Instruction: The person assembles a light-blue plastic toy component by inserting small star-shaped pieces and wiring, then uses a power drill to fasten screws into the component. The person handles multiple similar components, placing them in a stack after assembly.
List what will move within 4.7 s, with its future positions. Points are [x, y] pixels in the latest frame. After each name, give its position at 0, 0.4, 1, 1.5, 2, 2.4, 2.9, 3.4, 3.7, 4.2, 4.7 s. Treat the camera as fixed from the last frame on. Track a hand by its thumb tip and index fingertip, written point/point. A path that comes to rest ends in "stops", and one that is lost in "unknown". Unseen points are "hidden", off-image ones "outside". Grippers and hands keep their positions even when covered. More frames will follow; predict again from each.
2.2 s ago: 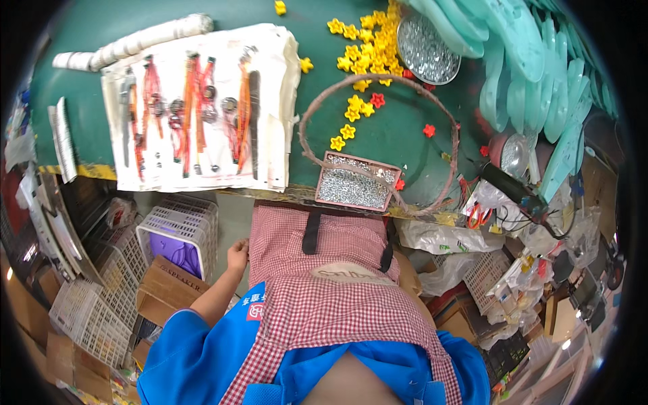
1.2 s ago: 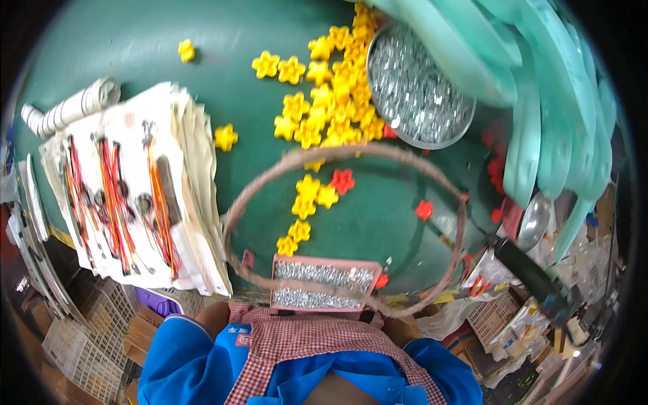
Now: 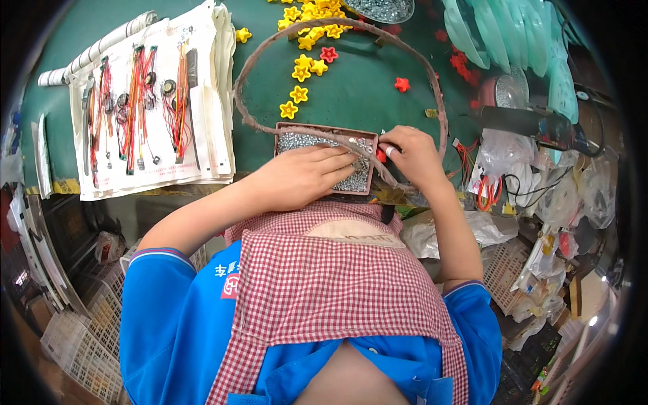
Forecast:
light-blue plastic toy panel: outside outside outside outside hidden [319, 73] [357, 76] [356, 76] [346, 75] [337, 85] [337, 85]
left hand: [329, 189]/[351, 166] [323, 201]/[346, 179] [281, 163]/[291, 153] [250, 259]/[251, 222] [260, 256]/[255, 234] [262, 258]/[259, 236] [249, 276]/[255, 231] [215, 263]/[239, 234] [262, 55]/[257, 35] [253, 36]/[252, 23] [268, 2]/outside
right hand: [386, 146]/[386, 141] [393, 123]/[390, 116] [396, 133]/[392, 125] outside unknown

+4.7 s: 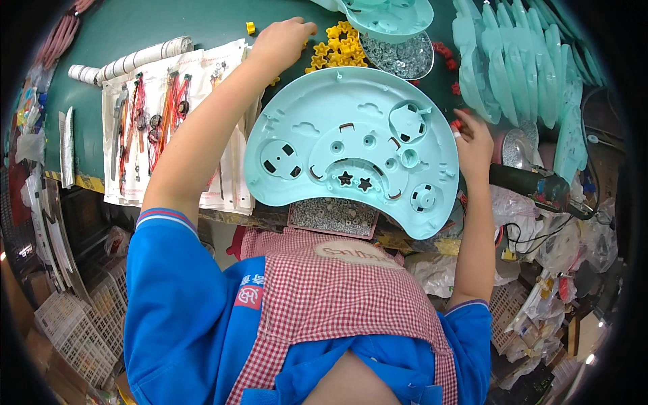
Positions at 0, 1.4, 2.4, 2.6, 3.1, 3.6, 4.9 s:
yellow plastic star: [303, 39] [303, 39] [346, 180] [347, 181] [346, 180] stops
red plastic star: [457, 126] [360, 192] [361, 188] stops
black power drill: [534, 186] [534, 186] [534, 186] [534, 186] [534, 186] [534, 186] [525, 219]
left hand: [299, 42]/[306, 35] [318, 222]/[330, 210] [336, 172]/[338, 170] [342, 174]/[343, 171] [344, 168]/[345, 165] [203, 153]/[202, 145] [202, 171]/[194, 165]
right hand: [453, 128]/[456, 115] [373, 206]/[364, 196] [368, 178]/[369, 173] [378, 181]/[379, 177] [374, 182]/[374, 176] [514, 199]/[518, 201] [502, 212]/[517, 177]

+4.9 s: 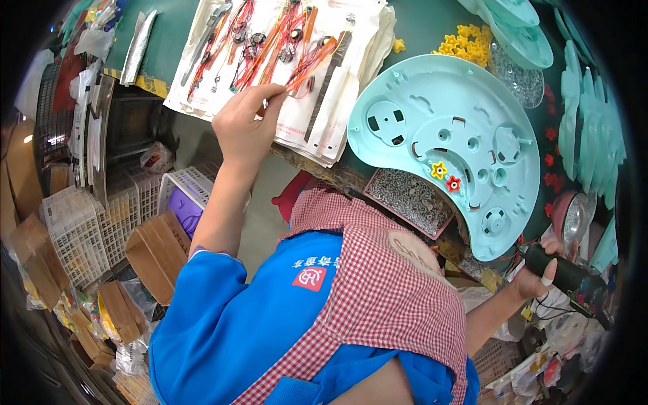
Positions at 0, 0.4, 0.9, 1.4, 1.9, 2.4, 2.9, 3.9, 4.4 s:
wiring harness with orange circuit board and speaker: [311, 64] [323, 86] [233, 18] [410, 101] [365, 139] [369, 138] [394, 98] [400, 107] [396, 105]
black power drill: [567, 277] [569, 276] [566, 281] [536, 287] [496, 264] [521, 272] [564, 229] [543, 250] [552, 220]
left hand: [297, 102]/[290, 94] [328, 48]/[324, 41] outside [419, 90]/[420, 81] [436, 163]/[449, 163] [430, 198]/[433, 193] [455, 173]/[458, 164] [452, 184]/[455, 179] [447, 177]/[448, 173]
right hand: [554, 262]/[572, 237] [555, 260]/[573, 237] [554, 265]/[571, 241] [516, 283]/[547, 222] [470, 238]/[510, 201] [520, 296]/[564, 234] [546, 247]/[578, 189] [519, 241]/[543, 201] [525, 201]/[555, 165]

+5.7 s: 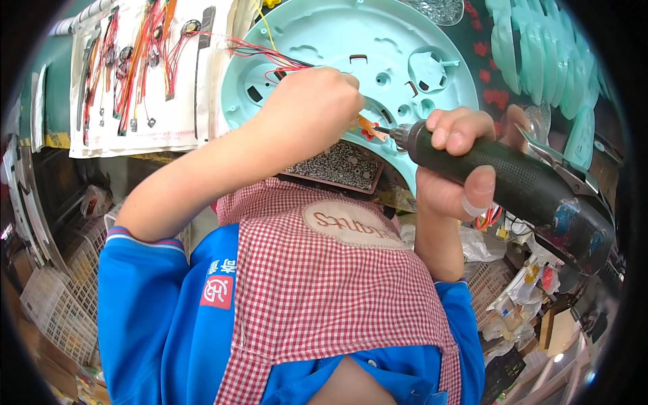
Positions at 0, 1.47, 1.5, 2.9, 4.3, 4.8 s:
wiring harness with orange circuit board and speaker: [283, 63] [299, 66] [299, 66] [294, 67] [368, 149] [365, 76]
black power drill: [511, 185] [489, 223] [488, 223] [525, 106] [550, 192] [548, 203]
left hand: [349, 121]/[347, 111] [342, 177]/[343, 167] [344, 176]/[344, 166] [298, 129]/[304, 102] [436, 152]/[435, 157] [428, 120]/[436, 115]
right hand: [490, 190]/[507, 94] [476, 283]/[513, 140] [478, 287]/[516, 143] [512, 106]/[503, 20] [547, 179]/[570, 145] [546, 199]/[567, 157]

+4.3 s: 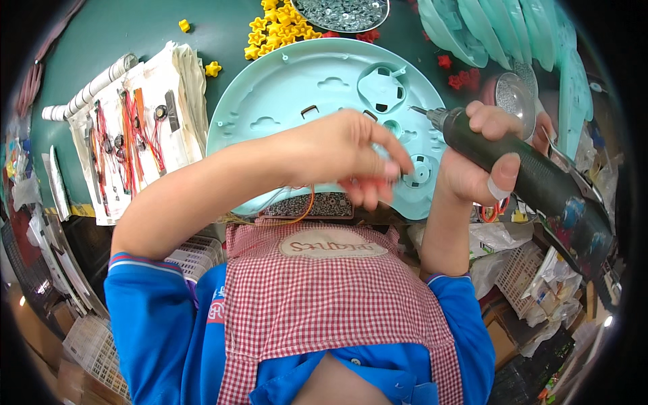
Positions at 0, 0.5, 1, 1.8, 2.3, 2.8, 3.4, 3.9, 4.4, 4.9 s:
wiring harness with orange circuit board and speaker: [299, 197] [299, 120] [299, 123] [322, 135] [322, 135] [322, 135] [322, 135] [322, 135] [322, 135] [302, 143]
black power drill: [526, 179] [529, 193] [528, 191] [523, 192] [532, 176] [516, 176] [508, 197] [512, 187] [501, 176] [567, 223]
left hand: [387, 171]/[394, 174] [389, 134]/[396, 126] [392, 140]/[399, 125] [385, 127]/[378, 127] [362, 18]/[358, 19] [372, 7]/[372, 7] [374, 158]/[382, 138] [380, 161]/[384, 137] [351, 142]/[347, 129] [268, 144]/[274, 124]
right hand: [514, 168]/[544, 110] [520, 191]/[546, 126] [522, 224]/[552, 134] [510, 229]/[543, 127] [520, 191]/[543, 111] [479, 169]/[504, 100] [503, 247]/[534, 116] [522, 231]/[539, 118] [457, 167]/[486, 81] [558, 196]/[547, 169]

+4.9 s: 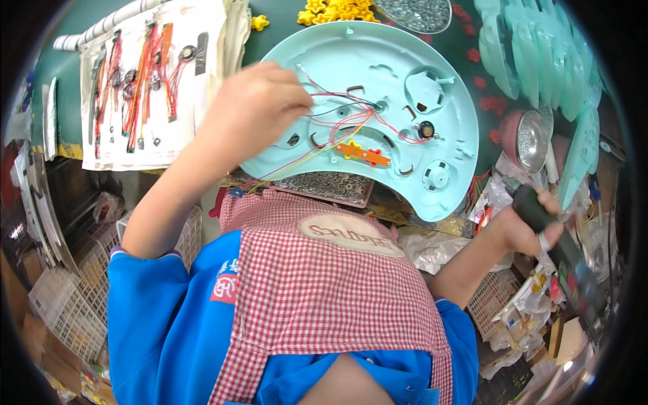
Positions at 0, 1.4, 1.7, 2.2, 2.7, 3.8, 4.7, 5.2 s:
light-blue plastic toy panel: [362, 106] [362, 106] [362, 106] [362, 106] [362, 106] [362, 106] [360, 109] [99, 3]
wiring harness with orange circuit board and speaker: [354, 116] [351, 134] [346, 134] [347, 135] [365, 139] stops
black power drill: [559, 248] [548, 180] stops
left hand: [300, 112]/[315, 93] [342, 133]/[337, 103] [335, 172]/[330, 109] [335, 173]/[329, 111] [346, 171]/[347, 111] [338, 165]/[338, 116] [281, 176]/[283, 163] [95, 27]/[90, 25]
right hand: [555, 223]/[548, 199] [374, 118]/[359, 107] [364, 116]/[355, 106] [374, 114]/[364, 105] [398, 115]/[380, 104] [416, 148]/[413, 138] [455, 125]/[464, 106] outside

